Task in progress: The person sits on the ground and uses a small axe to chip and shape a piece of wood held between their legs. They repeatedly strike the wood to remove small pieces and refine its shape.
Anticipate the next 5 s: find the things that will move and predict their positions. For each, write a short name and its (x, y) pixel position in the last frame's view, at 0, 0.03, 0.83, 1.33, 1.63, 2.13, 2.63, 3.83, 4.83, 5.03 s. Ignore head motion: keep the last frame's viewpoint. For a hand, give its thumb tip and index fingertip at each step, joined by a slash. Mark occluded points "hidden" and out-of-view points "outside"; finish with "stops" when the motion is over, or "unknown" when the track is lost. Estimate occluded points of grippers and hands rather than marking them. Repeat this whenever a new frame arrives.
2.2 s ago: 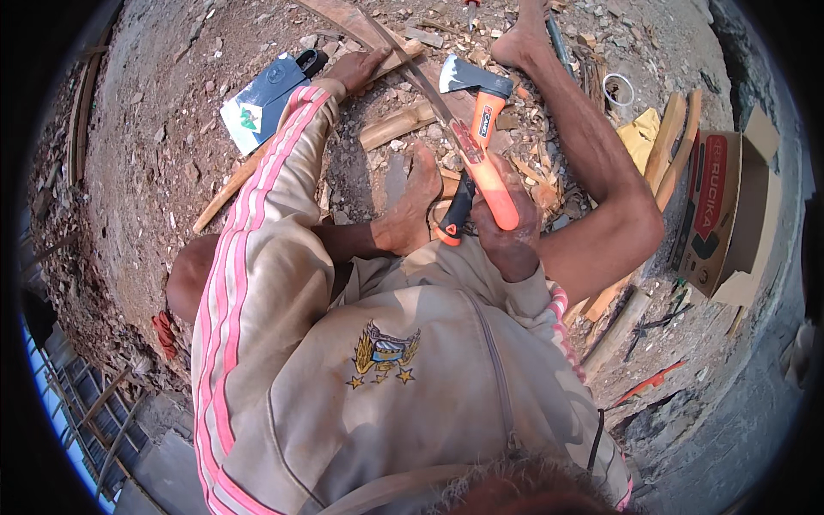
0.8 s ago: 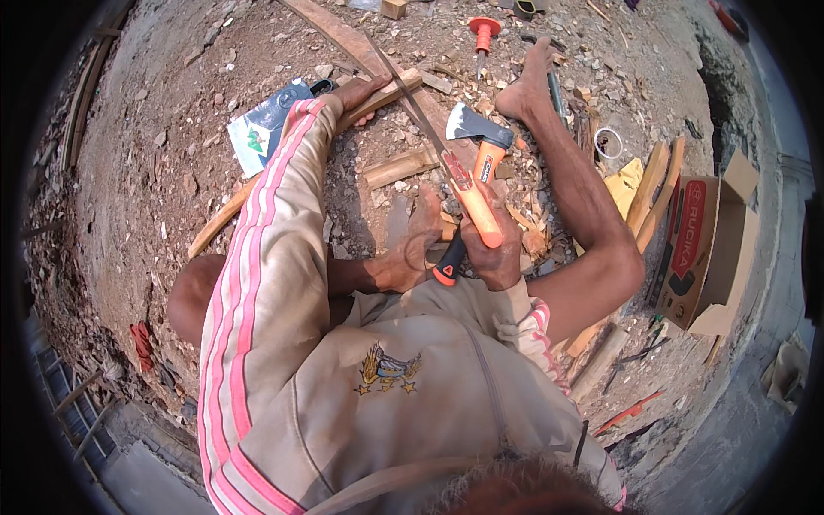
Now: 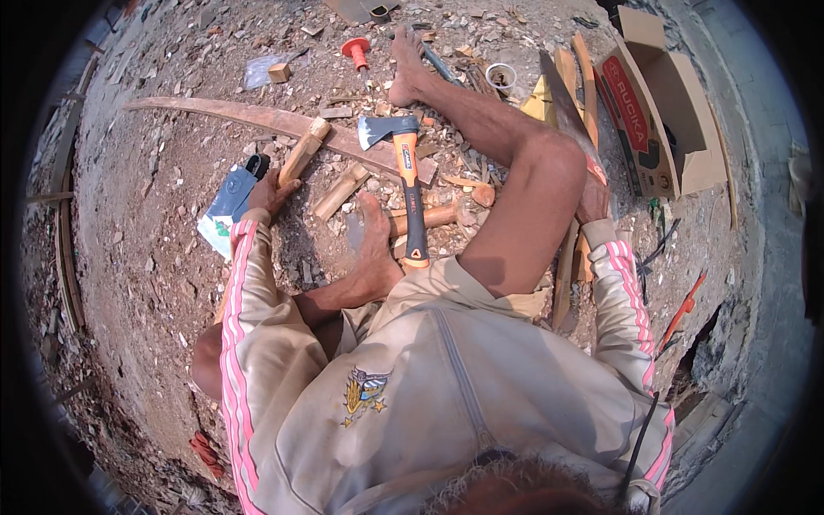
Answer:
hand saw with orange handle: (574, 131) (572, 128) (554, 113) stops
small axe with orange and black handle: (411, 180) (411, 180) (423, 173) (404, 137) (413, 129) (398, 152) (407, 142) (416, 144) (401, 144) (399, 142)
long curved wooden stick: (261, 206) (264, 205) (270, 219) (274, 216) (274, 216) (275, 218) (277, 214) stops
left hand: (299, 182)/(286, 173) (299, 183)/(285, 176) (302, 184)/(290, 200) (300, 185)/(291, 200) (303, 186)/(293, 201) (306, 189)/(289, 201) (310, 187)/(288, 198) (314, 192)/(287, 196) (305, 185)/(295, 183) (307, 184)/(297, 182)
right hand: (566, 181)/(570, 159) (562, 183)/(567, 162) (413, 179)/(416, 176) (389, 147)/(394, 142) (394, 143)/(399, 135) (393, 156)/(394, 148) (395, 154)/(399, 145) (398, 157)/(402, 149) (388, 147)/(392, 145) (388, 147)/(391, 146)

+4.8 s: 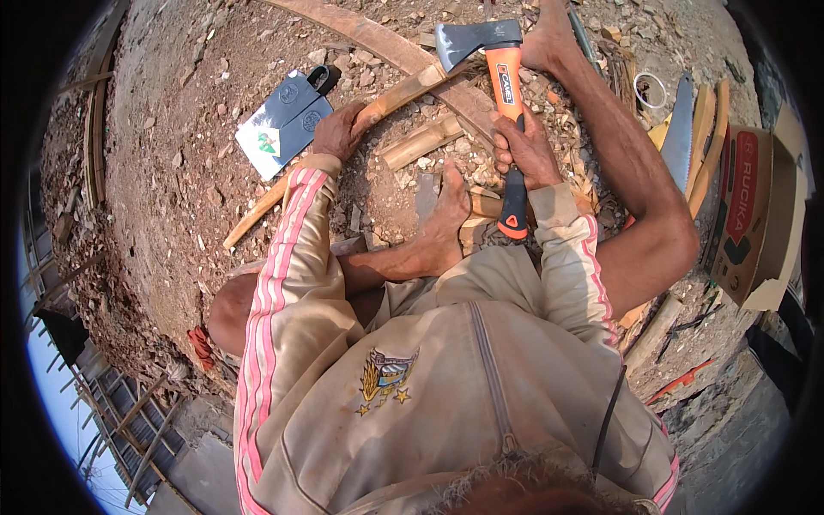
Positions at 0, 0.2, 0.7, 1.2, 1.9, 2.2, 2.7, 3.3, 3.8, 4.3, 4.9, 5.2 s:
hand saw with orange handle: (676, 148) (676, 148) (676, 148) (676, 148) (676, 148) (676, 148) (676, 148) (676, 148) (679, 141) (683, 164) (483, 69) (452, 76)
small axe with orange and black handle: (511, 116) (510, 112) (534, 105) (511, 114) (498, 115) (533, 121) (520, 145) stops
long curved wooden stick: (335, 136) (333, 139) (333, 136) (331, 136) (328, 133) (331, 144) (324, 156) (333, 131) (333, 137) (317, 147) (299, 155) (301, 150)
left hand: (374, 116)/(362, 108) (377, 117)/(364, 108) (381, 120)/(367, 115) (373, 111)/(361, 117) (370, 104)/(357, 117) (375, 104)/(367, 121) (389, 88)/(377, 92) (401, 57)/(393, 68) (406, 63)/(394, 68) (401, 54)/(386, 66) (370, 49)/(357, 67) (375, 40)/(364, 57)
right hand: (495, 114)/(499, 111) (494, 113)/(497, 112) (513, 100)/(517, 102) (489, 116)/(494, 110) (483, 118)/(488, 109) (510, 122)/(519, 124) (573, 160)/(582, 164) (602, 267)/(616, 257) (614, 272)/(628, 257) (661, 241)/(676, 220) (522, 170)/(537, 116) (488, 156)/(497, 108)

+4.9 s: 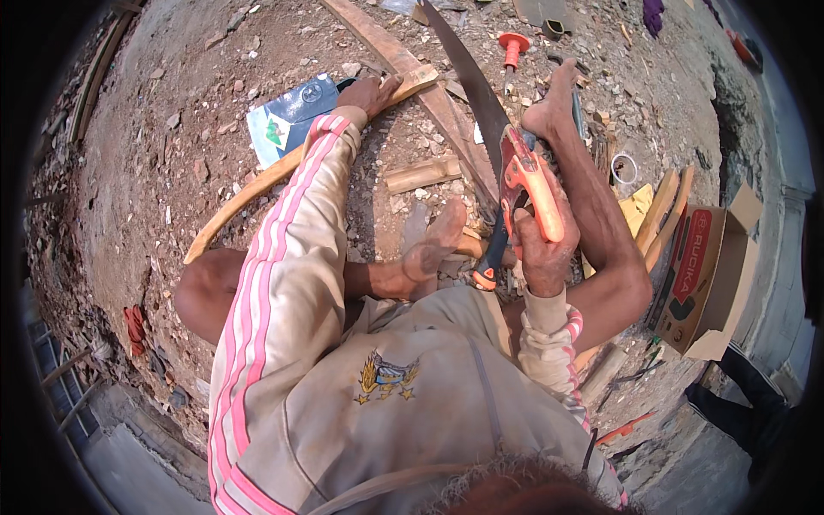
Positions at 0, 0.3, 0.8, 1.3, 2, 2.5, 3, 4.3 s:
hand saw with orange handle: (497, 125) (466, 123) (455, 127) (447, 124) (451, 113) (463, 145) (449, 130) (449, 135)
left hand: (399, 79)/(378, 91) (407, 73)/(387, 85) (412, 69)/(389, 84) (404, 71)/(387, 84) (399, 70)/(380, 80) (402, 78)/(393, 83) (405, 77)/(386, 87) (403, 78)/(394, 85)
right hand: (522, 211)/(542, 171) (494, 194)/(508, 159) (479, 206)/(494, 167) (473, 209)/(483, 164) (464, 198)/(468, 166) (468, 244)/(478, 211) (463, 234)/(468, 190) (482, 232)/(478, 183)

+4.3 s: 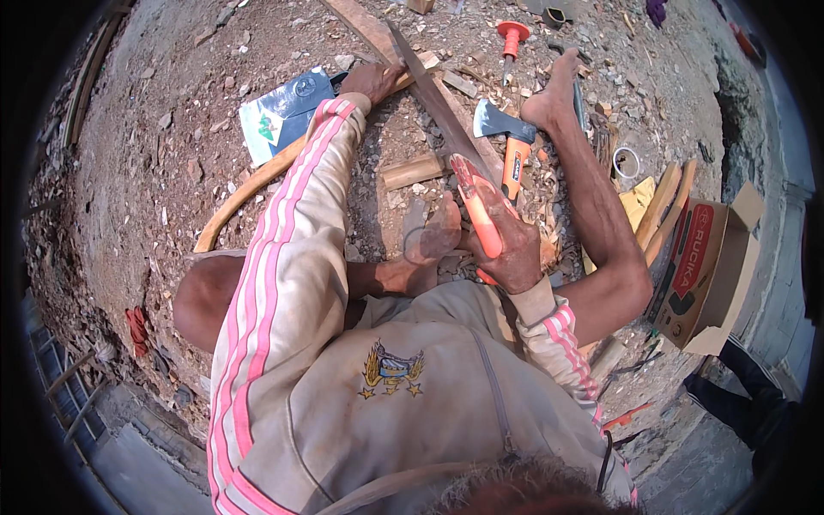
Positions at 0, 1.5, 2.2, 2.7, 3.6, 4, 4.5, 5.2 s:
hand saw with orange handle: (449, 133) (640, 146) (618, 123) stops
small axe with orange and black handle: (511, 188) (511, 188) (522, 186) (519, 163) (536, 162) (529, 161) (512, 165) (528, 161)
long curved wooden stick: (303, 145) (324, 149) (340, 157) stops
left hand: (401, 68)/(392, 75) (398, 125)/(383, 114) (378, 148)/(353, 155) (369, 144)/(345, 155) stops
right hand: (482, 230)/(480, 182) (617, 177)/(624, 153) (505, 173)/(507, 172) (498, 152)/(500, 149) (515, 148)/(521, 147) (502, 152)/(508, 148) (490, 157)/(496, 157) (507, 149)/(513, 150)

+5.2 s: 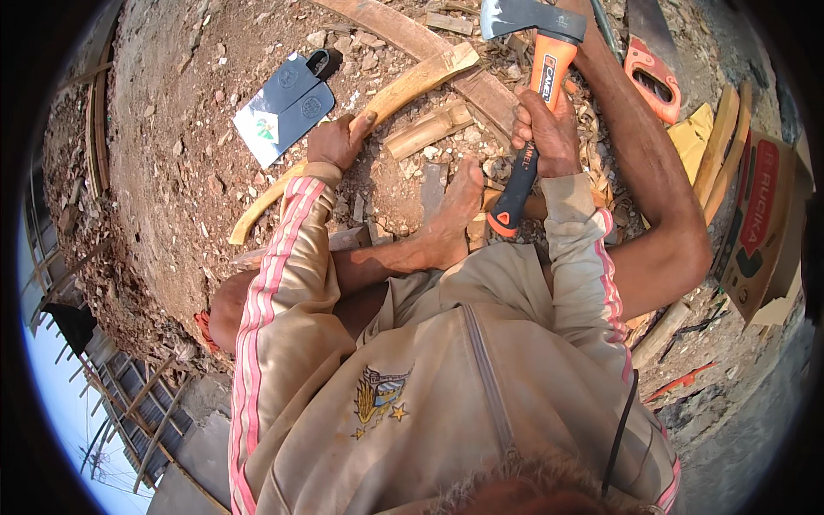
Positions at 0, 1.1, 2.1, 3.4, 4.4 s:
small axe with orange and black handle: (541, 106) (510, 125) (511, 122) (544, 105) (556, 121)
left hand: (372, 114)/(354, 130) (372, 119)/(353, 134) (374, 123)/(351, 134) (383, 131)/(351, 133) (384, 118)/(353, 106)
right hand: (518, 92)/(527, 92) (491, 115)/(499, 110) (495, 111)/(500, 105) (521, 98)/(526, 88) (535, 107)/(537, 103)

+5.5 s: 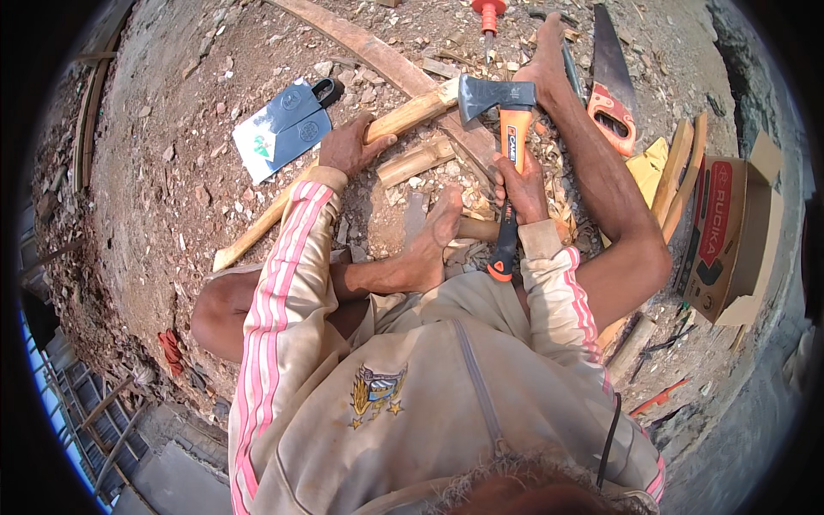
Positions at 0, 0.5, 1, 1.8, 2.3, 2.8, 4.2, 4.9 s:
hand saw with orange handle: (610, 80) (610, 80) (613, 69) (631, 64) (532, 74) (457, 127) (448, 146) (436, 125)
small axe with orange and black handle: (512, 165) (498, 201) stops
long curved wooden stick: (337, 157) (331, 156) (317, 165) (298, 161) (297, 144) (294, 120) (299, 120) (301, 115)
left hand: (394, 140)/(372, 123) (397, 122)/(379, 110) (416, 108)/(396, 115) (410, 105)/(393, 109) (396, 79)/(380, 92) (399, 75)/(383, 83) (383, 86)/(387, 74) (391, 75)/(377, 85)
right hand: (495, 158)/(499, 155) (528, 172)/(542, 183) (594, 116)/(594, 104) (623, 117)/(639, 88) (585, 177)/(589, 133) (504, 217)/(519, 176) (470, 248)/(482, 203) (457, 229)/(467, 182)

